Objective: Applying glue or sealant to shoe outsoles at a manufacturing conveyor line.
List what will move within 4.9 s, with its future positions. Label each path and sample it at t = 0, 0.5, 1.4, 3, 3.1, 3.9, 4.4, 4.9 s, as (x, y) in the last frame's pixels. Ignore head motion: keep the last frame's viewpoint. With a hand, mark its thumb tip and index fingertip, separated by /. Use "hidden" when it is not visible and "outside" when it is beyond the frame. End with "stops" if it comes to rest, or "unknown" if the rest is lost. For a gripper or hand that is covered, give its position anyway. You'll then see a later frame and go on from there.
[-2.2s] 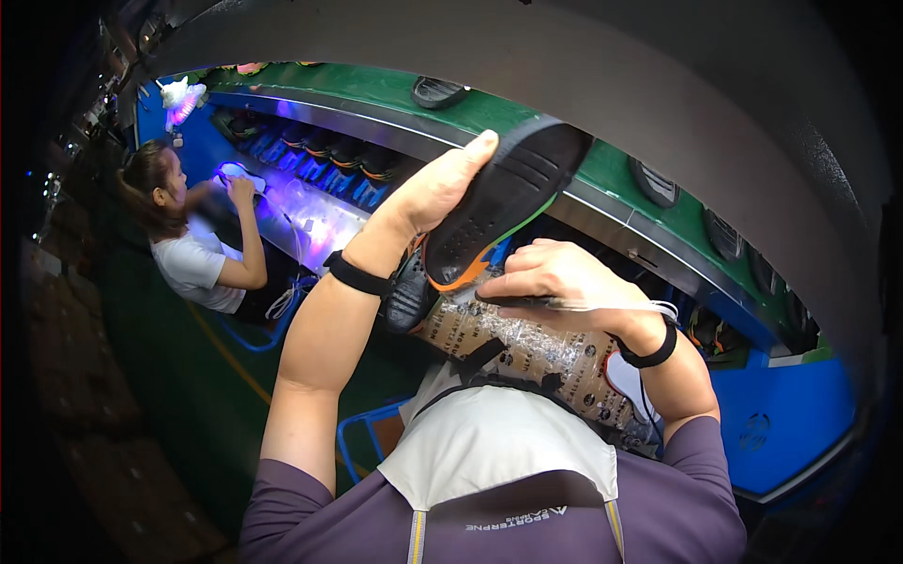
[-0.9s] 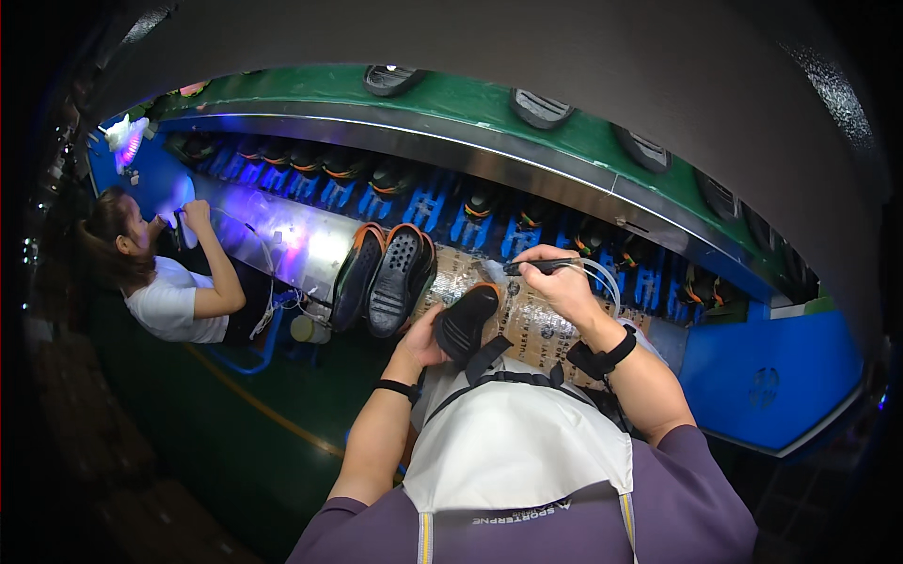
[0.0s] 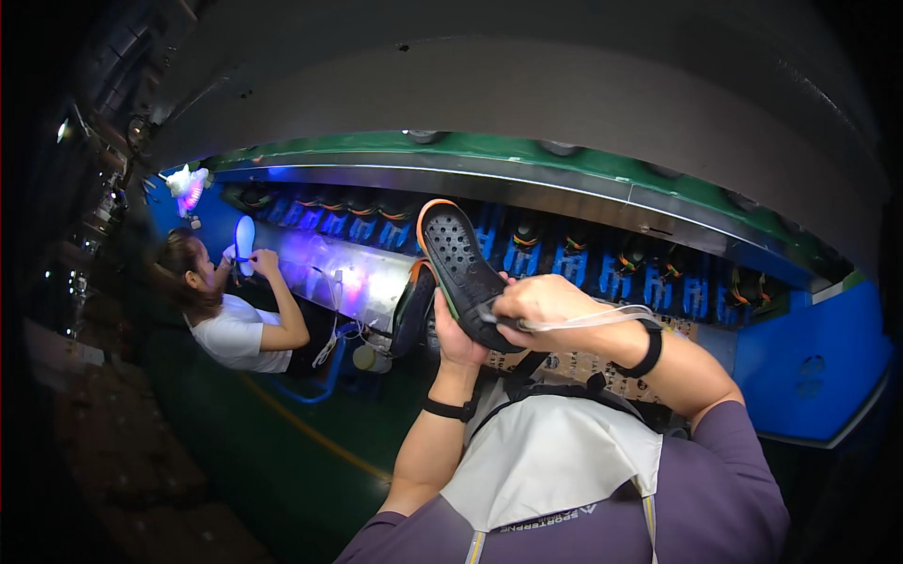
black outsole with orange and green trim: (467, 275) (472, 288) (426, 271) (488, 236) (491, 239) (447, 247) (449, 268) (452, 271)
glue brush with clear feed tubes: (529, 321) (472, 281) (484, 345) (523, 343) (527, 330) (513, 279) (518, 314) (525, 263)
left hand: (440, 287)/(484, 265) (439, 298)/(474, 271) (407, 289)/(449, 263) (428, 220)/(474, 228) (433, 221)/(474, 228) (406, 243)/(470, 235) (414, 272)/(464, 249) (441, 300)/(447, 253)
right hand: (507, 330)/(503, 317) (459, 293)/(446, 270) (481, 355)/(454, 346) (519, 350)/(490, 334) (524, 345)/(496, 332) (499, 304)/(484, 280) (511, 331)/(488, 313) (512, 267)/(505, 255)

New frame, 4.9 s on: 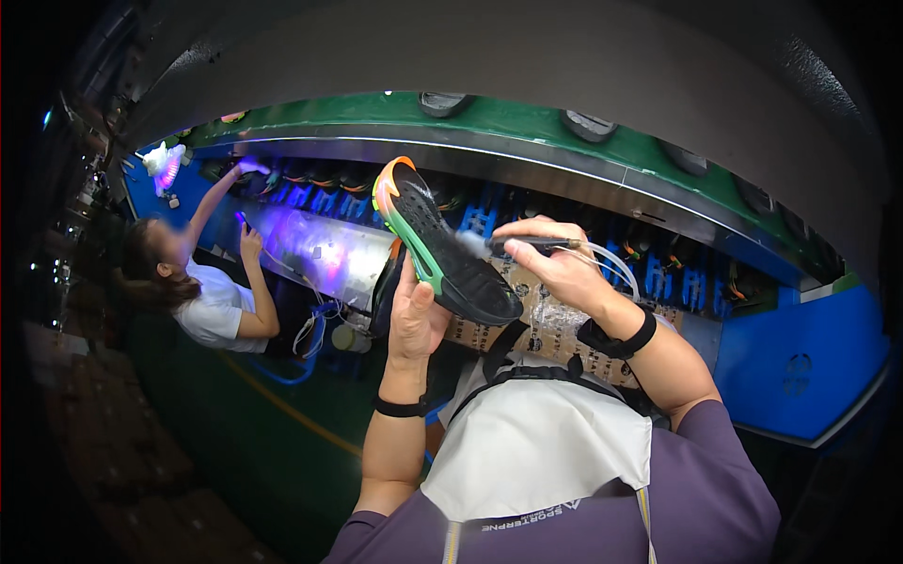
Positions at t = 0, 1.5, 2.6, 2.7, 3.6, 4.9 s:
black outsole with orange and green trim: (442, 251) (378, 111) hidden hidden hidden hidden
black outsole with orange and green trim: hidden hidden hidden hidden (477, 228) (513, 266)
glue brush with clear feed tubes: (522, 245) (557, 273) hidden hidden (631, 240) (529, 234)
left hand: (430, 283)/(436, 231) (354, 143)/(347, 142) (313, 138)/(296, 128) (315, 135)/(298, 125) (473, 226)/(497, 203) (455, 247)/(509, 222)
right hand: (508, 248)/(500, 236) (548, 281)/(544, 266) (574, 244)/(572, 234) (574, 246)/(573, 237) (615, 244)/(605, 233) (518, 252)/(503, 225)

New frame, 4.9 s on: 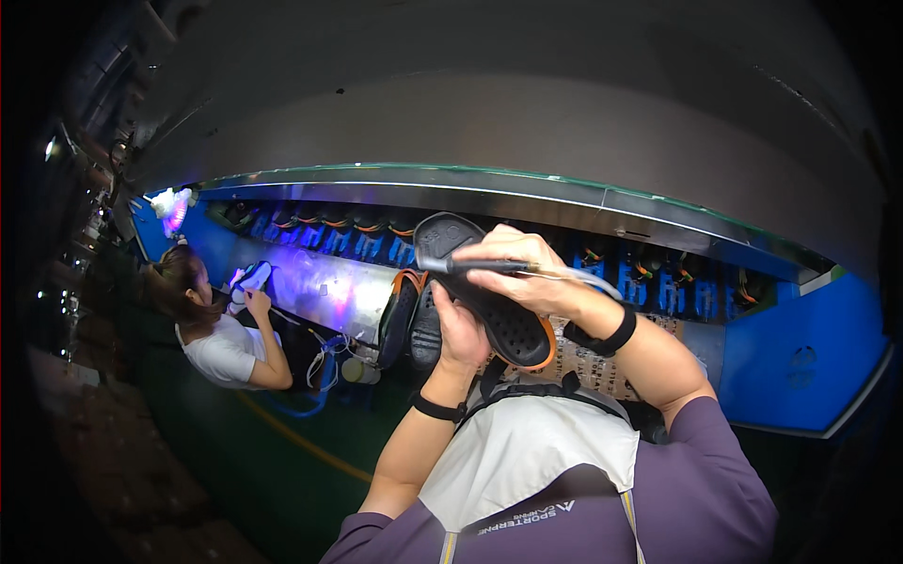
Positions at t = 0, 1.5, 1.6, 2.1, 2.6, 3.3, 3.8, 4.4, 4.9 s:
black outsole with orange and green trim: (483, 292) (370, 243) (373, 237) (463, 230) (473, 236) (485, 319) (471, 285) (458, 288) (444, 286)
glue brush with clear feed tubes: (483, 265) (493, 321) (478, 305) (492, 303) (508, 325) (539, 279) (477, 275) (459, 271) (461, 263)
left hand: (430, 280)/(477, 254) (309, 249)/(403, 207) (305, 238)/(408, 197) (413, 184)/(468, 185) (459, 196)/(480, 230) (458, 318)/(498, 316) (438, 297)/(470, 276) (429, 296)/(465, 271) (414, 295)/(447, 271)
right hand: (475, 280)/(461, 260) (486, 347)/(456, 327) (480, 324)/(455, 299) (491, 326)/(458, 308) (504, 340)/(481, 331) (523, 286)/(520, 283) (466, 277)/(464, 261) (446, 275)/(434, 252) (446, 285)/(436, 269)

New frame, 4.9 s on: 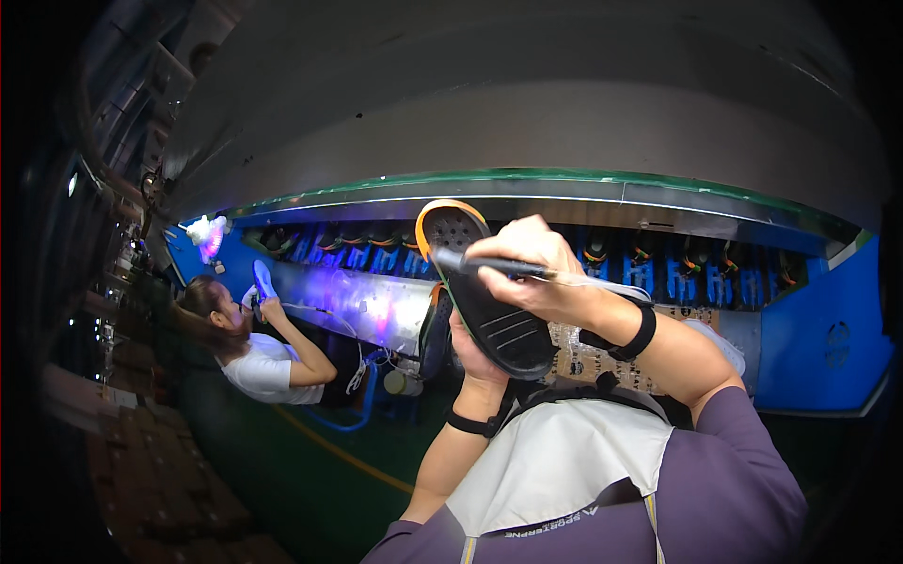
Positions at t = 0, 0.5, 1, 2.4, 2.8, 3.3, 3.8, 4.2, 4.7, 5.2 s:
black outsole with orange and green trim: (483, 292) (443, 279) (416, 271) (494, 238) (448, 237) (491, 285) (475, 282) (471, 286) (458, 282) (440, 312)
glue brush with clear feed tubes: (497, 265) (491, 331) (515, 349) (533, 338) (516, 317) (531, 210) (529, 285) (539, 265) (546, 278) (577, 269)
left hand: (453, 303)/(485, 277) (434, 308)/(463, 273) (389, 290)/(439, 247) (434, 238)/(497, 236) (405, 248)/(474, 229) (455, 291)/(509, 273) (439, 294)/(483, 270) (451, 304)/(464, 269) (451, 306)/(443, 272) (403, 326)/(447, 300)
right hand: (483, 288)/(473, 272) (486, 339)/(461, 325) (507, 363)/(478, 351) (534, 360)/(508, 342) (517, 353)/(491, 328) (518, 230)/(510, 218) (527, 305)/(510, 295) (526, 272)/(522, 266) (535, 285)/(532, 282) (566, 273)/(562, 266)

